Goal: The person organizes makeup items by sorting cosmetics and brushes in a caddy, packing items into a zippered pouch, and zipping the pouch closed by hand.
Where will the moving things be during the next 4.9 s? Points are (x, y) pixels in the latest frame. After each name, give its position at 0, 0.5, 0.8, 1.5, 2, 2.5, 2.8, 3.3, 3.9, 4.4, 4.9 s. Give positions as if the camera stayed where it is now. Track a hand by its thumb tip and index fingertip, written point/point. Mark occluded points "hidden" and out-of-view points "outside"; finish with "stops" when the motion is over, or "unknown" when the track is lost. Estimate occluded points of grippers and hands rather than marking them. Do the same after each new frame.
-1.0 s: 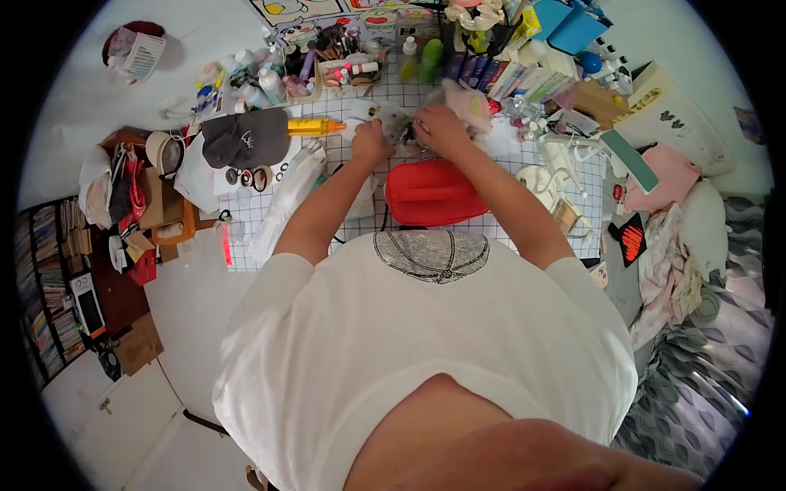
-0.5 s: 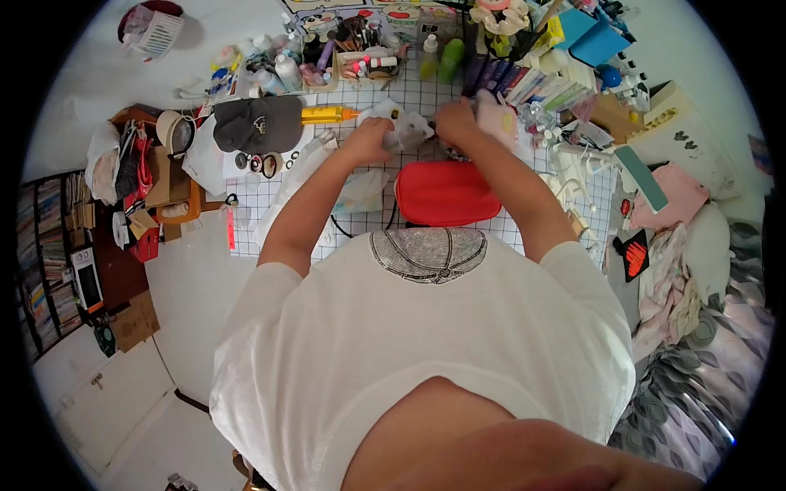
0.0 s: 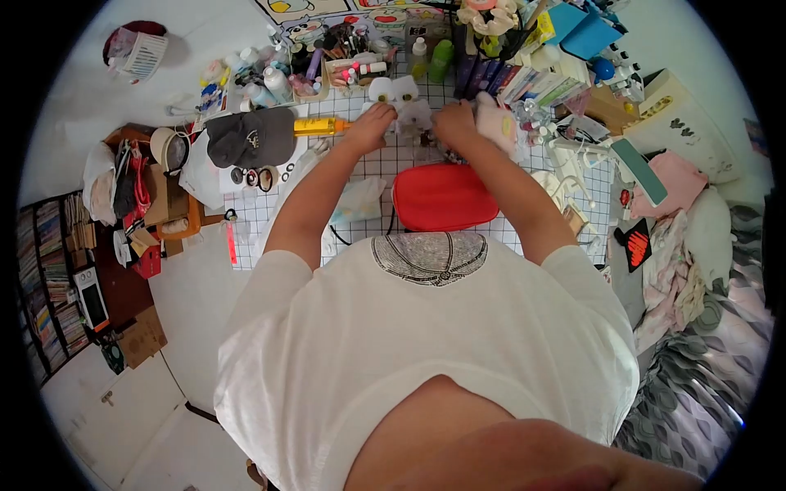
grey-white plush toy with big eyes: (403, 102) (386, 88) (384, 90) (400, 93) (415, 78) stops
small clear bag of dark items: (446, 149) (420, 128) (414, 123) (432, 137) stops
left hand: (380, 140)/(395, 118) (373, 126)/(385, 107) (370, 131)/(382, 110) (380, 131)/(395, 114) (403, 108)/(414, 96) (402, 113)/(398, 94) (406, 110)/(401, 92) (402, 108)/(396, 93) (403, 110)/(397, 87) stops
right hand: (441, 126)/(442, 121) (415, 145)/(407, 128) (419, 150)/(407, 128) (408, 113)/(427, 90) (429, 100)/(446, 86) (430, 100)/(462, 96) (430, 95)/(448, 93) (429, 96)/(444, 94) (426, 99)/(444, 89) (424, 95)/(437, 84) (424, 93)/(438, 85)

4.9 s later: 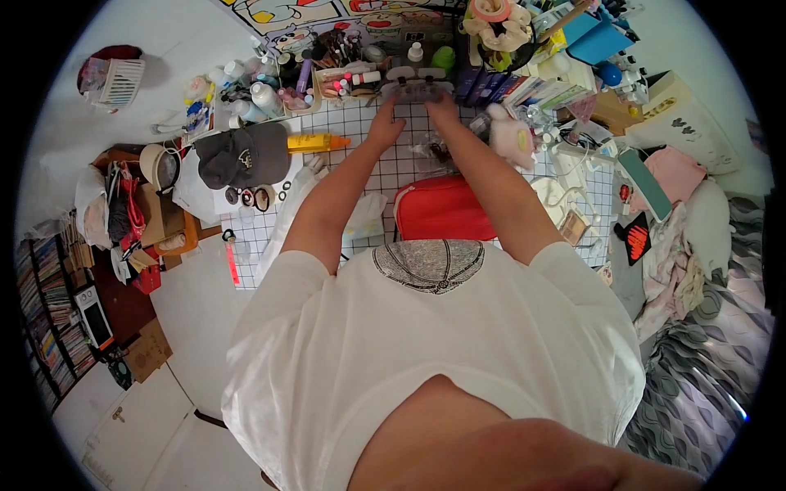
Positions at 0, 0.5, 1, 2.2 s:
red zippered pouch: (448, 209) (448, 209) (448, 209) (430, 200)
left hand: (403, 120)/(394, 93) (403, 124)/(394, 97) (403, 139)/(401, 121) (381, 195)/(380, 186)
right hand: (422, 101)/(437, 91) (425, 110)/(441, 100) (431, 118)/(443, 106) (473, 193)/(479, 185)

